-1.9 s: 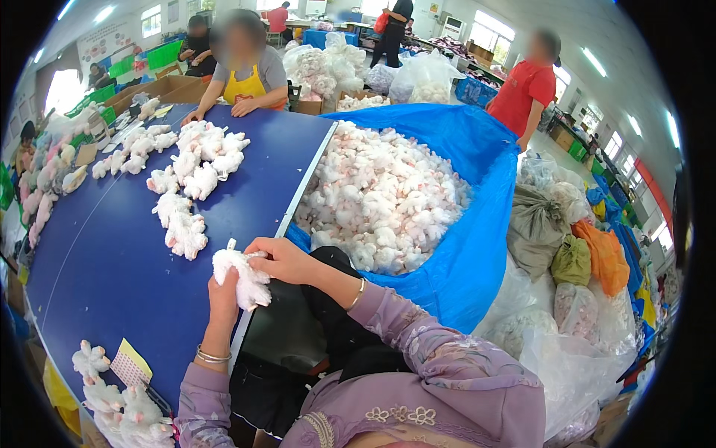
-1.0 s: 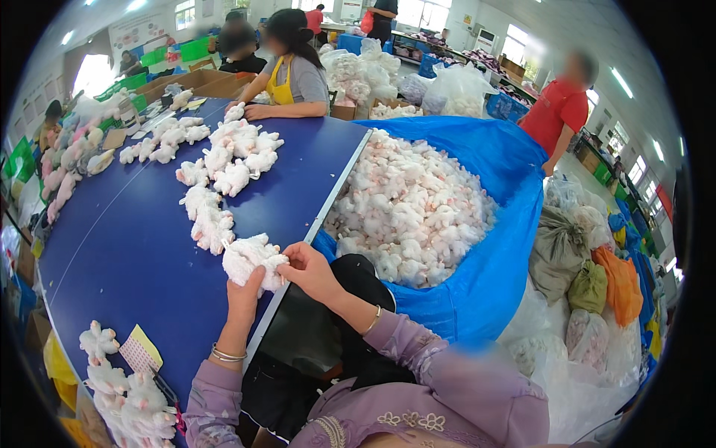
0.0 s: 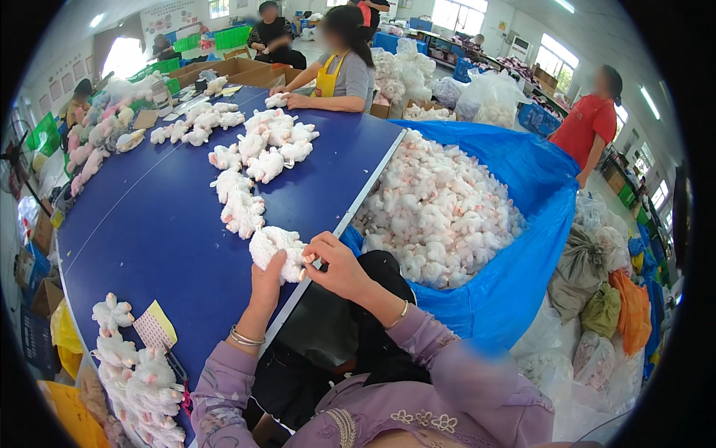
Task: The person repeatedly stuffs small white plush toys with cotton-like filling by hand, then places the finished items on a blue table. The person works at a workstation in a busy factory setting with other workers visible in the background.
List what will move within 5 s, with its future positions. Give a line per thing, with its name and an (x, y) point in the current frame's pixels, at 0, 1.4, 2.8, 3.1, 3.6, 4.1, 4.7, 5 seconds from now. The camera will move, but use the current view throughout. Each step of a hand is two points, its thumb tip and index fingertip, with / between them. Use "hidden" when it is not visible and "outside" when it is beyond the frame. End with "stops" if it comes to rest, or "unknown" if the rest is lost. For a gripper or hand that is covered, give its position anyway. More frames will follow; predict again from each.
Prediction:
white plush lamb toy: (279, 252) (281, 249) (253, 244) (257, 244) (255, 245) (251, 246) (275, 241) (294, 247)
left hand: (282, 253)/(283, 237) (289, 255)/(286, 236) (263, 242)/(270, 232) (269, 244)/(271, 235) (273, 249)/(276, 242) (266, 247)/(270, 237) (278, 251)/(282, 252) (299, 257)/(302, 267)
right hand: (309, 262)/(309, 256) (317, 266)/(322, 260) (296, 248)/(300, 246) (285, 263)/(288, 261) (287, 273)/(287, 268) (270, 270)/(281, 266) (297, 271)/(307, 263) (305, 250)/(310, 230)

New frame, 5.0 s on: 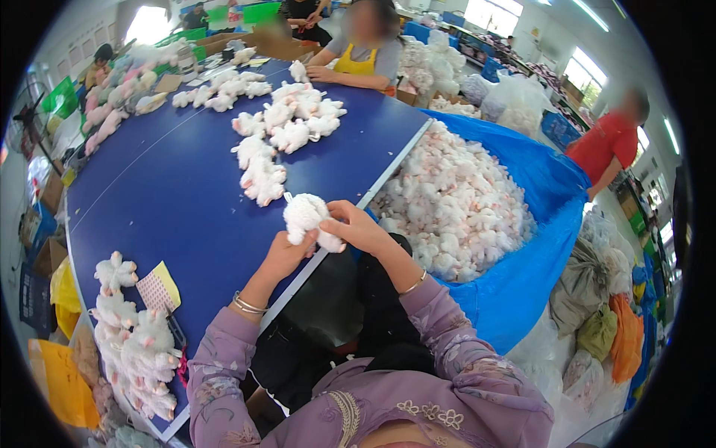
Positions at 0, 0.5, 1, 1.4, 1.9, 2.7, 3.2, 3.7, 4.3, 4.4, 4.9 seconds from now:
white plush lamb toy: (310, 221) (331, 214) (325, 216) (323, 205) (325, 209) (512, 161) hidden hidden hidden hidden hidden
white plush lamb toy: (263, 181) (263, 181) (263, 181) (263, 181) (263, 181) (259, 187) (305, 215) (307, 227) (304, 228) (303, 227) (297, 231)
left hand: (314, 231)/(315, 242) (317, 235)/(315, 242) (315, 235)/(309, 246) (302, 225)/(303, 246) (304, 222)/(308, 214) (332, 250)/(325, 257) (307, 225)/(309, 215) (298, 222)/(304, 217) (310, 227)/(308, 216) (307, 226)/(310, 220) (302, 226)/(310, 221)
right hand: (321, 225)/(328, 206) (335, 213)/(338, 209) (328, 218)/(335, 213) (333, 200)/(335, 199) (338, 196)/(330, 195) (264, 208)/(254, 185) (316, 203)/(308, 211) (329, 225)/(327, 213) (324, 226)/(324, 222) (324, 228)/(323, 219) (319, 231)/(315, 223)

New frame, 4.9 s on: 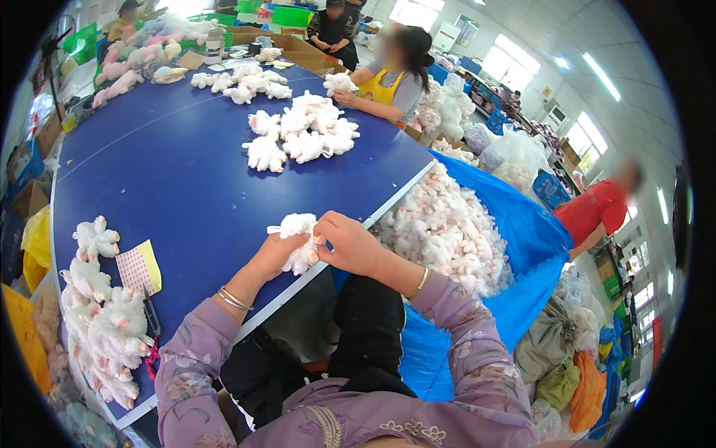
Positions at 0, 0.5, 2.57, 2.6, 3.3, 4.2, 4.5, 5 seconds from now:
white plush lamb toy: (299, 240) (296, 232) (279, 210) (281, 212) (281, 218) (288, 231) (292, 251) (335, 313)
left hand: (304, 236)/(311, 233) (296, 222)/(308, 224) (265, 203)/(278, 208) (265, 205)/(277, 210) (270, 210)/(280, 216) (271, 219)/(274, 215) (275, 244)/(280, 240) (331, 309)/(328, 303)
right hand: (323, 244)/(321, 236) (316, 229)/(319, 218) (374, 214)/(375, 212) (354, 225)/(355, 223) (295, 236)/(303, 230) (313, 251)/(325, 250) (355, 272)/(358, 274) (348, 299)/(337, 316)

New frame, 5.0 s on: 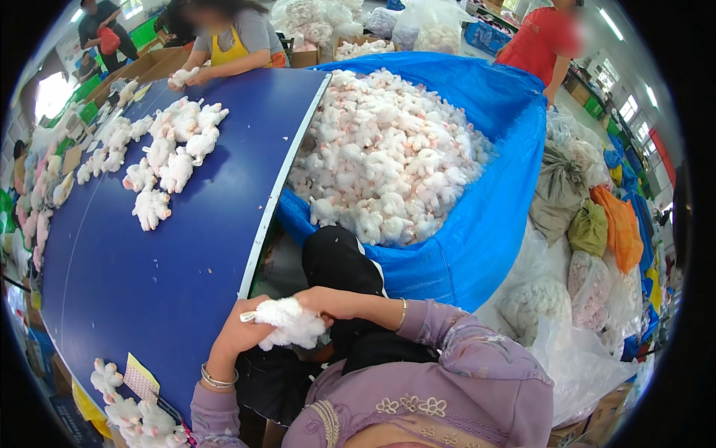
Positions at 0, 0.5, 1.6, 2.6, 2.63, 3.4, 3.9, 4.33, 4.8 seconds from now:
white plush lamb toy: (289, 323) (303, 239) hidden hidden hidden hidden hidden hidden hidden
white plush lamb toy: hidden hidden hidden hidden hidden (236, 245) (224, 228) (235, 276) (213, 269)
bunch of white plush toys: (183, 139) (183, 139) (183, 139) (184, 146) (187, 144) (179, 174) stops
left hand: (282, 321)/(278, 315) (267, 295)/(264, 277) (251, 288)/(257, 288) (245, 256)/(250, 263) (246, 255)/(251, 262) (218, 253)/(208, 244) (218, 257)/(244, 257) (235, 277)/(238, 253) (207, 262)/(212, 244)
right hand: (296, 298)/(299, 317) (321, 213)/(320, 214) outside (149, 118)/(164, 102) (157, 121)/(170, 105) (219, 212)/(220, 196) (247, 233)/(244, 214) (238, 268)/(225, 251) (233, 266)/(226, 253)

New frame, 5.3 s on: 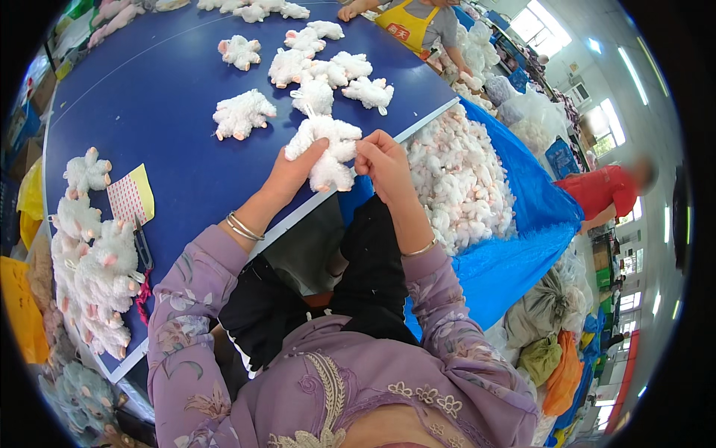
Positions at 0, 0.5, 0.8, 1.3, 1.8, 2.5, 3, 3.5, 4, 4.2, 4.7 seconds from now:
white plush lamb toy: (326, 150) (336, 142) (319, 122) (312, 130) (313, 138) (295, 128) (317, 145) (296, 131) (296, 134) (297, 135) (346, 131)
left hand: (322, 142)/(327, 136) (324, 141)/(316, 128) (328, 141)/(329, 129) (305, 126)/(326, 132) (324, 141)/(328, 135) (308, 133)/(310, 130) (329, 150)/(326, 137) (312, 135)/(305, 127) (314, 142)/(304, 129) (311, 142)/(304, 129) (329, 160)/(321, 158)
right hand: (360, 143)/(362, 148) (349, 146)/(351, 140) (328, 154)/(327, 137) (352, 139)/(353, 134) (357, 131)/(354, 132) (322, 144)/(328, 134) (354, 174)/(356, 164) (318, 162)/(320, 163) (316, 172)/(326, 164) (322, 180)/(326, 170) (377, 155)/(385, 145)

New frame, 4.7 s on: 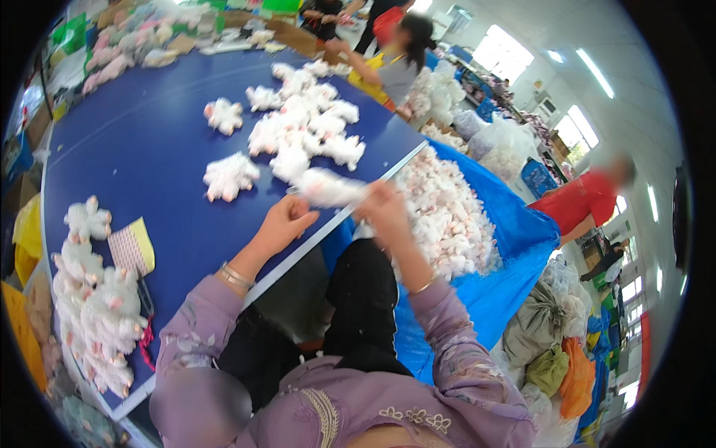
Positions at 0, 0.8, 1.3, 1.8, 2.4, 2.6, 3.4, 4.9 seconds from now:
white plush lamb toy: (290, 162) (293, 158) (314, 197) (297, 197) (307, 187) (304, 192) (307, 208) (316, 213)
left hand: (315, 215)/(309, 214) (314, 207)/(309, 214) (316, 204)/(318, 201) (298, 190)/(308, 196) (309, 195)/(314, 186) (312, 199)/(315, 191) (310, 202)/(315, 209) (317, 211)/(317, 215)
right hand: (359, 208)/(364, 198) (306, 171)/(311, 168) (326, 165)/(321, 176) (326, 202)/(321, 188) (329, 209)/(336, 200) (324, 217)/(330, 209) (337, 224)/(333, 216) (346, 224)/(357, 217)

